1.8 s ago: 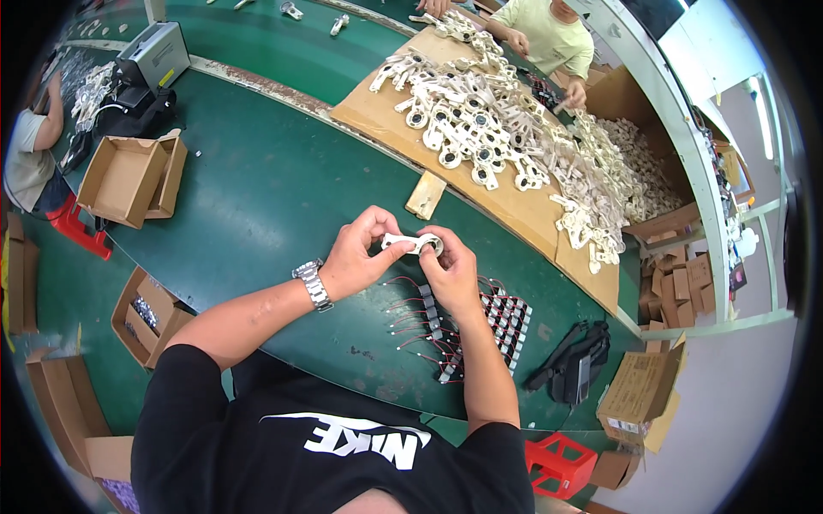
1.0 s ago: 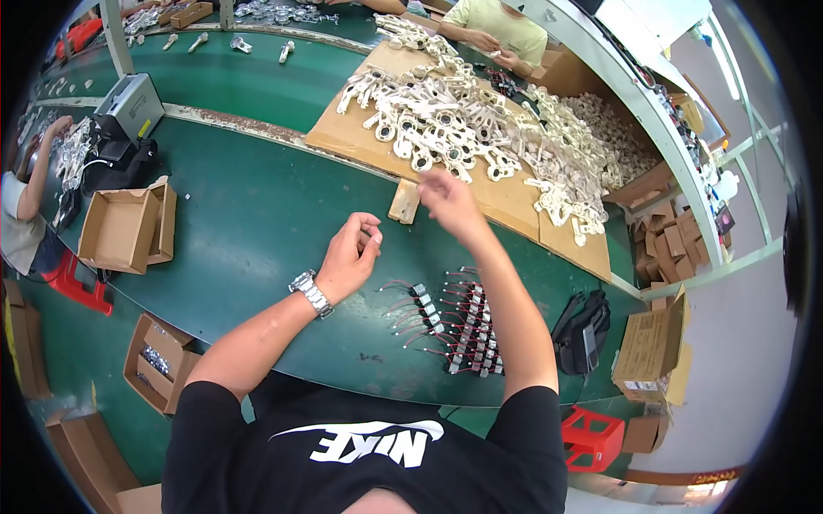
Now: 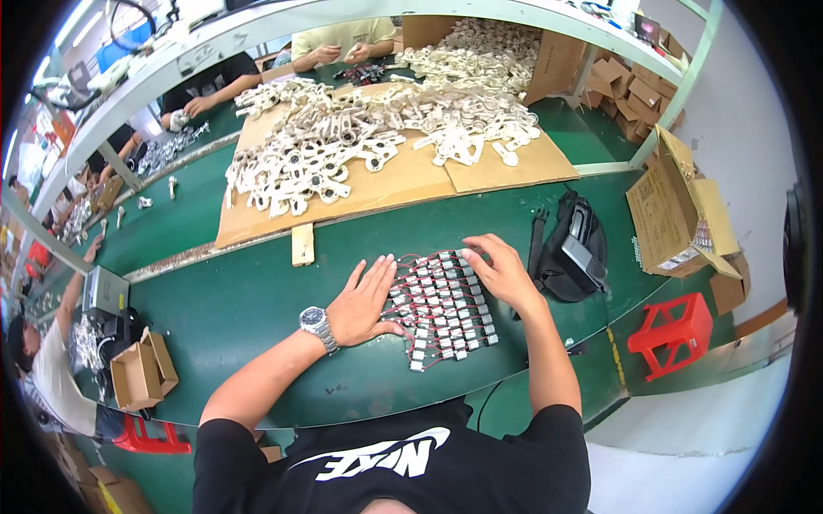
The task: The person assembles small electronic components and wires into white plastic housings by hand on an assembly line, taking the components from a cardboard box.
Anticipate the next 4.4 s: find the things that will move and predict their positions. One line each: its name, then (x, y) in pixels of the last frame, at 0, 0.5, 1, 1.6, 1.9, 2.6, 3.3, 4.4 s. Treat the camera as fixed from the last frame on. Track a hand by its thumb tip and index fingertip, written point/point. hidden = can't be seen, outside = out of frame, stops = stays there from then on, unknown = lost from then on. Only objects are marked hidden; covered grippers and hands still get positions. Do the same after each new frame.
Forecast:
bunch of white plastic housings: (457, 144) (457, 144) (449, 147) (440, 148) (444, 153) (376, 145) (196, 296) (220, 324)
left hand: (402, 334)/(391, 264) (371, 316)/(389, 229) (440, 133)/(422, 125) (437, 125)/(423, 123) (436, 127)/(440, 131) (351, 152)/(354, 142) (188, 307)/(191, 291) (191, 304)/(199, 288)
right hand: (465, 253)/(467, 242) (496, 156)/(503, 156) (466, 129)/(468, 131) (440, 126)/(444, 125) (445, 132)/(441, 138) (365, 153)/(368, 153) (194, 313)/(195, 295) (360, 251)/(351, 240)

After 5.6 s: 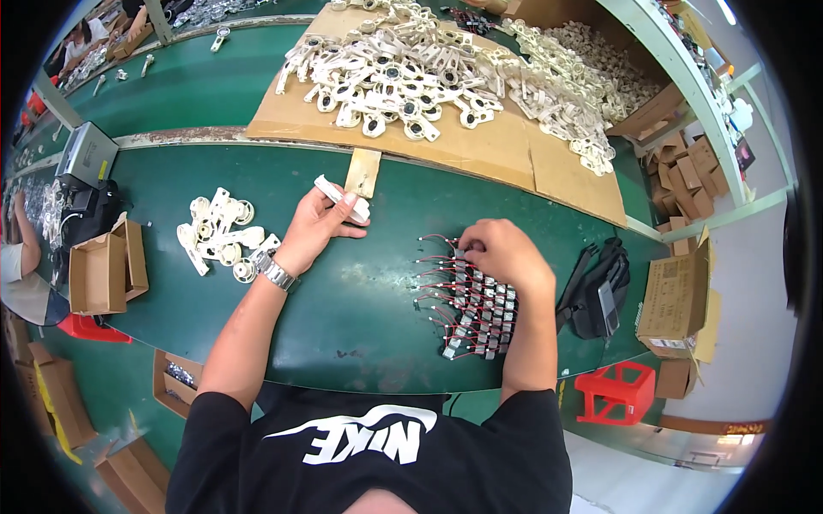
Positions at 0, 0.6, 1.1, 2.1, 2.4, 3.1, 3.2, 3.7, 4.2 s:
white plastic fan housing: (342, 199) (359, 213) (370, 216) (371, 214) (372, 215) (374, 217) (374, 218) (373, 222) (380, 226)
small motor with red wire: (460, 253) (457, 233) (414, 237) (408, 249) (408, 249) (399, 249) (399, 246) (396, 228) (399, 232)
left hand: (352, 196)/(349, 197) (351, 200)/(365, 196) (365, 212)/(362, 192) (361, 202)/(356, 204) (362, 203)/(356, 205) (364, 204)/(358, 206) (366, 205)/(358, 207) (374, 213)/(363, 215) (383, 221)/(368, 221)
right hand: (474, 257)/(468, 249) (456, 243)/(457, 228) (418, 247)/(421, 217) (411, 257)/(413, 238) (411, 257)/(413, 238) (406, 260)/(402, 239) (405, 254)/(402, 235) (395, 234)/(400, 221) (397, 243)/(405, 227)

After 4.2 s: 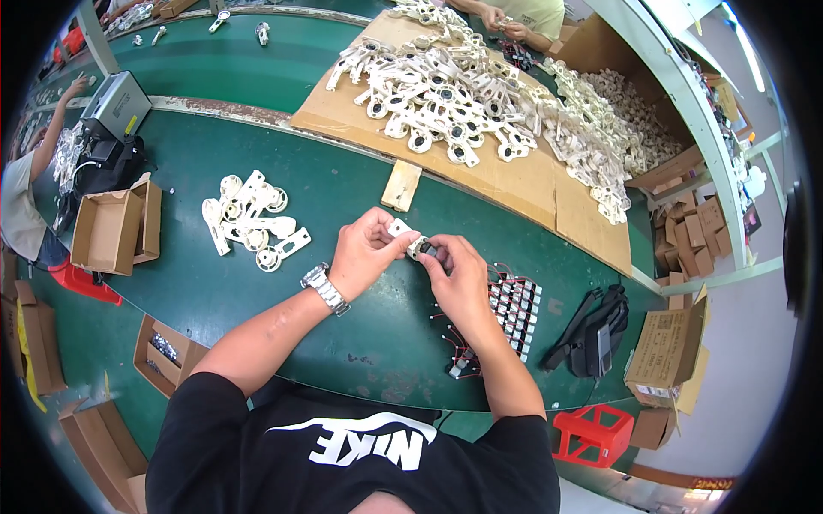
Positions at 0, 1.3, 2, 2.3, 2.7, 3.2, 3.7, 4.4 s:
white plastic fan housing: (409, 239) (413, 234) (416, 241) (413, 237) (414, 238) (427, 224) (473, 124) hidden
small motor with red wire: (426, 248) (427, 241) (429, 248) (428, 248) (428, 247) (445, 230) hidden hidden
white plastic fan housing: (283, 249) (283, 249) (283, 249) (283, 249) (283, 249) (283, 249) (294, 235) (383, 218)
left hand: (413, 235)/(398, 233) (406, 231)/(394, 226) (414, 238)/(400, 233) (411, 234)/(397, 230) (412, 238)/(401, 232) (407, 231)/(390, 217) (295, 242)/(285, 227) (385, 210)/(380, 210)
right hand: (422, 259)/(433, 245) (424, 251)/(432, 237) (421, 254)/(415, 238) (422, 256)/(423, 238) (426, 251)/(418, 236) (441, 228)/(438, 222) (476, 115)/(469, 113) (496, 288)/(493, 282)

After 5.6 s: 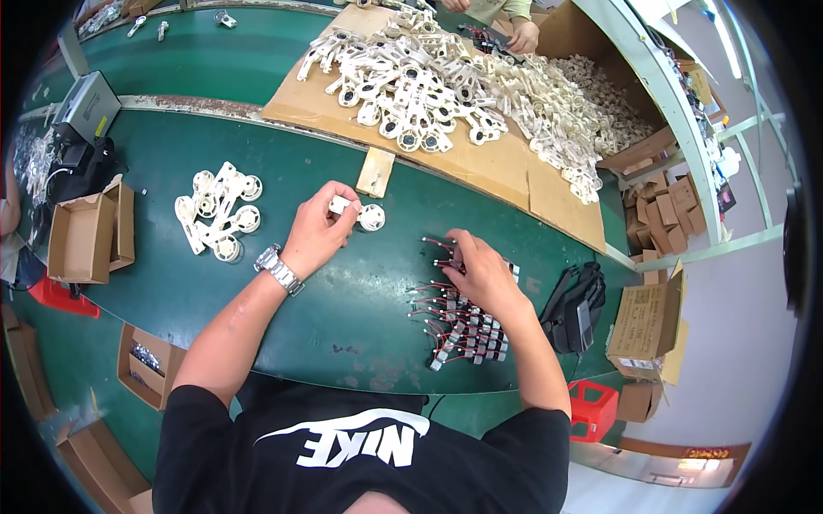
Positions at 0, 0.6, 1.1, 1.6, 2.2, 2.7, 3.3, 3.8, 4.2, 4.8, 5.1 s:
white plastic fan housing: (358, 212) (356, 212) (356, 212) (361, 208) (351, 201) (362, 207) (368, 214) (373, 220) (370, 219) (376, 225) (382, 230)
small motor with red wire: (458, 258) (452, 261) (440, 252) (429, 212) (408, 231) (398, 222) (386, 220) (391, 223) (386, 225) (392, 228) (398, 234)
left hand: (359, 206)/(355, 205) (357, 205)/(353, 204) (358, 206)/(353, 205) (356, 204)/(353, 202) (328, 179)/(338, 204) (347, 198)/(352, 211) (360, 212)/(365, 219) (364, 217)/(365, 225) (363, 214)/(365, 225) (367, 221)/(369, 231) (373, 228)/(373, 237)
right hand: (451, 271)/(453, 243) (452, 265)/(454, 253) (446, 255)/(445, 239) (424, 227)/(430, 210) (403, 243)/(407, 223) (396, 226)/(397, 213) (385, 230)/(390, 216) (393, 233)/(397, 219) (390, 236)/(392, 220) (385, 236)/(382, 215) (388, 235)/(381, 222)

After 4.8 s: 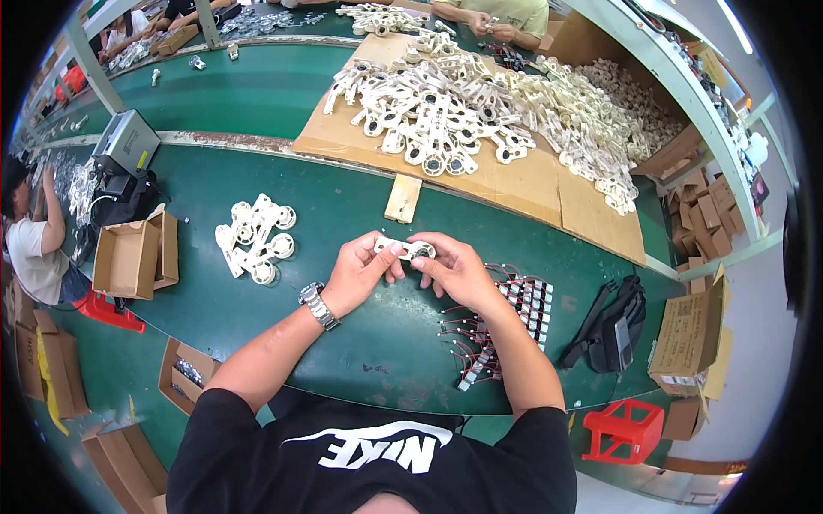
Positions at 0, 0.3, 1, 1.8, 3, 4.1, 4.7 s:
white plastic fan housing: (405, 249) (411, 255) (406, 247) (500, 144) hidden hidden hidden
white plastic fan housing: hidden hidden (259, 227) (248, 229) (389, 233) (397, 238) (395, 238)
small motor with red wire: hidden hidden hidden hidden (502, 282) (519, 246) (443, 245)
left hand: (396, 246)/(400, 255) (402, 252)/(404, 261) (395, 244)/(402, 252) (270, 234)/(255, 226) (381, 235)/(378, 234) (391, 250)/(394, 225) (390, 250)/(396, 223)
right hand: (415, 260)/(412, 239) (419, 259)/(413, 246) (416, 259)/(417, 238) (498, 142)/(497, 138) (502, 288)/(504, 277) (512, 259)/(509, 244) (437, 254)/(441, 236)

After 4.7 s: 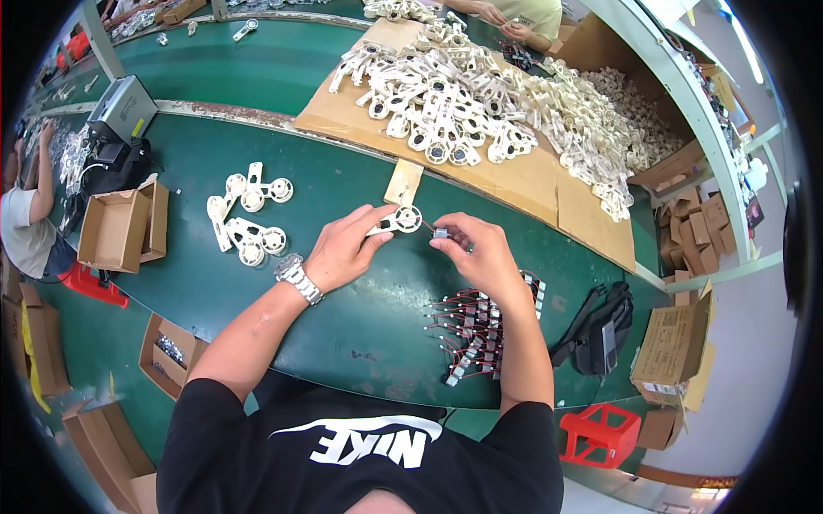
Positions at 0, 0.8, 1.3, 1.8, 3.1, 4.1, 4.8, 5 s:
white plastic fan housing: (395, 222) (393, 223) (395, 233) (391, 228) (391, 236) stops
small motor with red wire: (441, 234) (434, 242) (421, 239) (409, 237) stops
left hand: (387, 235)/(395, 208) (387, 236)/(396, 209) (390, 243)/(398, 222) (387, 231)/(392, 221) (388, 233)/(396, 231) (393, 228)/(385, 241) stops
right hand: (434, 242)/(440, 224) (430, 251)/(432, 234) (418, 247)/(423, 232) (404, 249)/(416, 235) (404, 257)/(407, 237) (407, 255)/(410, 234) (412, 249)/(412, 234) (401, 255)/(404, 229)

